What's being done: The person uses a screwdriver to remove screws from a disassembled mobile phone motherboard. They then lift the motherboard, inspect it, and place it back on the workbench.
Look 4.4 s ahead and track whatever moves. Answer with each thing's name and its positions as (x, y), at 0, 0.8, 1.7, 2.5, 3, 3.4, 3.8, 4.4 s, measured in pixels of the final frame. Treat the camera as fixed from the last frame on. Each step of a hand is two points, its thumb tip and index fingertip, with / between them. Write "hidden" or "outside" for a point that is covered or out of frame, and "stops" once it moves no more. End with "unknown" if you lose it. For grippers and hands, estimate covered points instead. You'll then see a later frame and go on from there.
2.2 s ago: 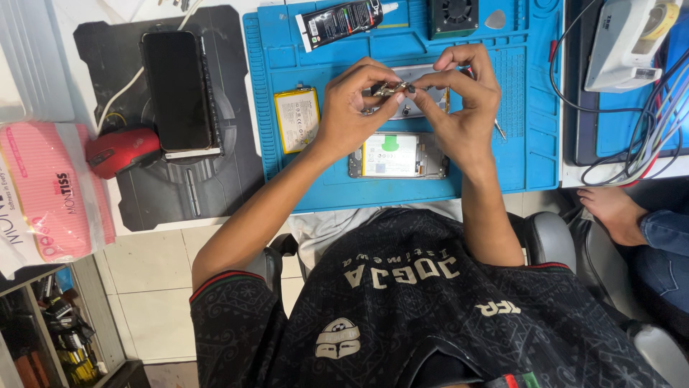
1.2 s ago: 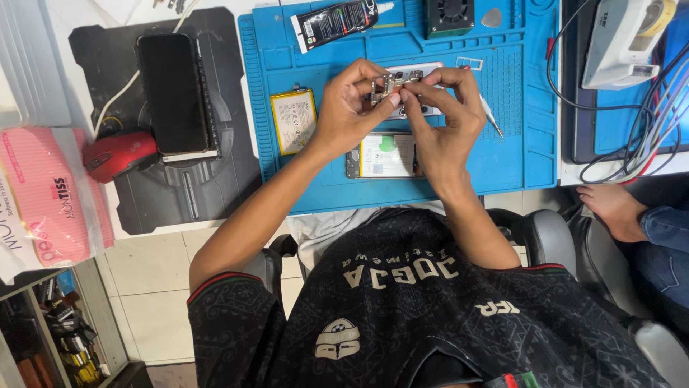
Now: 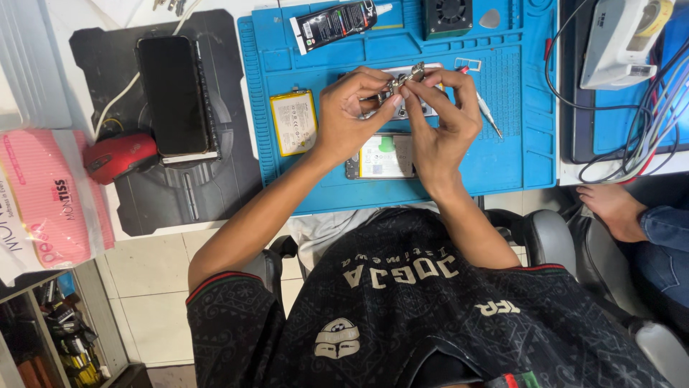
left hand: (397, 100)/(392, 90) (396, 100)/(393, 91) (396, 102)/(394, 89) (397, 100)/(396, 86) (397, 100)/(399, 69) (400, 103)/(400, 79) stops

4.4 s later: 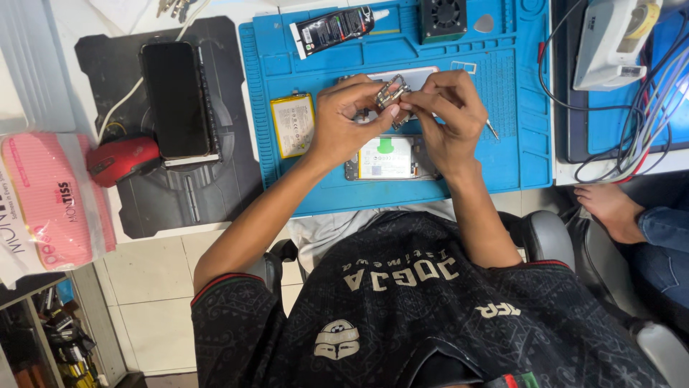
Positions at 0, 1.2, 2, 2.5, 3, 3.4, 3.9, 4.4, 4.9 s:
left hand: (395, 109)/(399, 84) (396, 104)/(399, 76) (398, 106)/(404, 92) (400, 107)/(406, 92) (399, 109)/(402, 99) (402, 112)/(405, 102) (400, 108)/(403, 96) (400, 112)/(404, 94) (395, 106)/(401, 81)
right hand: (403, 102)/(407, 92) (404, 98)/(409, 88) (406, 97)/(410, 87) (409, 99)/(410, 91) (409, 100)/(410, 91) (411, 100)/(411, 94) (406, 101)/(411, 91) (408, 102)/(410, 94) (420, 91)/(424, 78)

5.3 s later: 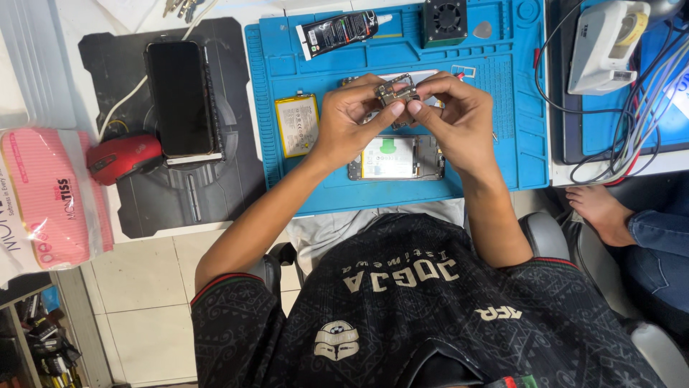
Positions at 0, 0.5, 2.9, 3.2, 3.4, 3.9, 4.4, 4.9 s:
grey pry pick: (482, 30) (482, 30) (482, 30) (482, 30) (482, 30) (479, 35) (411, 96) (399, 99)
left hand: (399, 108)/(407, 85) (396, 105)/(401, 85) (384, 95)/(372, 89) (382, 91)/(371, 88) (382, 92)/(373, 87) (385, 96)/(377, 88) (385, 98)/(381, 94) (390, 101)/(385, 96)

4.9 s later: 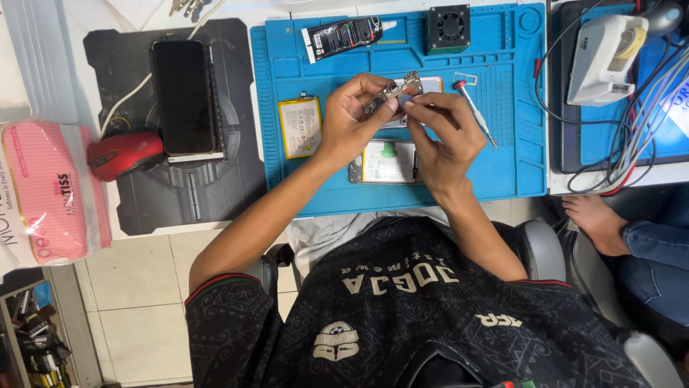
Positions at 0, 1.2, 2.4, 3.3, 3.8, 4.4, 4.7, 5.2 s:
grey pry pick: (406, 100) (410, 100) (405, 97) (421, 92) (409, 96) (406, 95) (407, 95) (446, 86)
right hand: (408, 113)/(410, 102) (409, 111)/(407, 102) (400, 112)/(401, 100) (417, 106)/(422, 94) (401, 110)/(406, 99) (399, 109)/(405, 100) (400, 108)/(407, 98) (448, 90)/(448, 86)

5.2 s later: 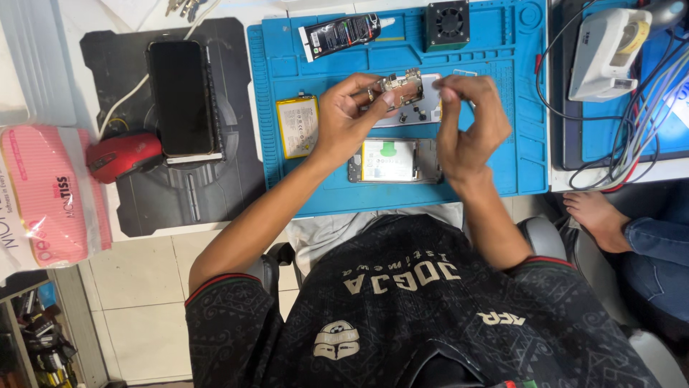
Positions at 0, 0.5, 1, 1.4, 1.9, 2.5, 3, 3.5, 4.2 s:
right hand: (443, 87)/(443, 83) (404, 100)/(403, 81) (407, 107)/(405, 89) (408, 109)/(409, 95) (399, 107)/(403, 92) (398, 104)/(401, 87) (400, 104)/(401, 85) (406, 105)/(404, 87) (409, 102)/(403, 85)

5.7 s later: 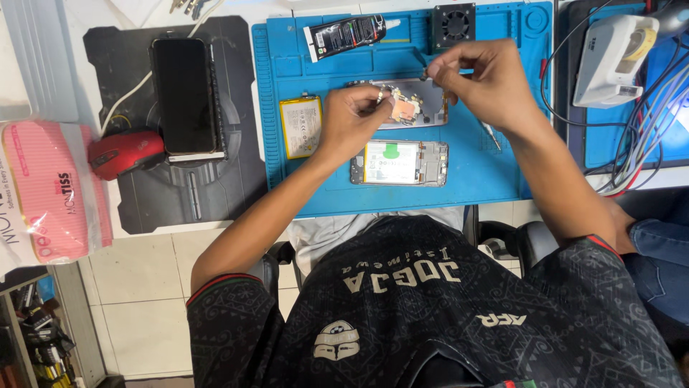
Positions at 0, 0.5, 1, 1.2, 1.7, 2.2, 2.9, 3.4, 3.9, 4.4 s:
phone motherboard: (401, 105) (397, 97) (403, 91) (404, 90) (407, 92) (397, 82) stops
grey pry pick: (421, 60) (438, 71) (455, 82) (461, 86) (490, 80) hidden hidden (495, 78) (495, 78) hidden
small black camera module: hidden (444, 91) hidden hidden hidden hidden (439, 104) (454, 178) (456, 200) (446, 86)
left hand: (392, 103)/(394, 101) (387, 93)/(391, 90) (394, 98)/(394, 88) (397, 102)/(398, 87) (399, 102)/(401, 88) (390, 93)/(390, 81) stops
right hand: (434, 72)/(432, 72) (445, 91)/(443, 85) (461, 82)/(455, 75) (469, 77)/(464, 72) (501, 79)/(496, 70) (457, 93)/(459, 76) (440, 101)/(440, 90) (449, 176)/(468, 169) (452, 196)/(473, 192) (448, 91)/(453, 78)

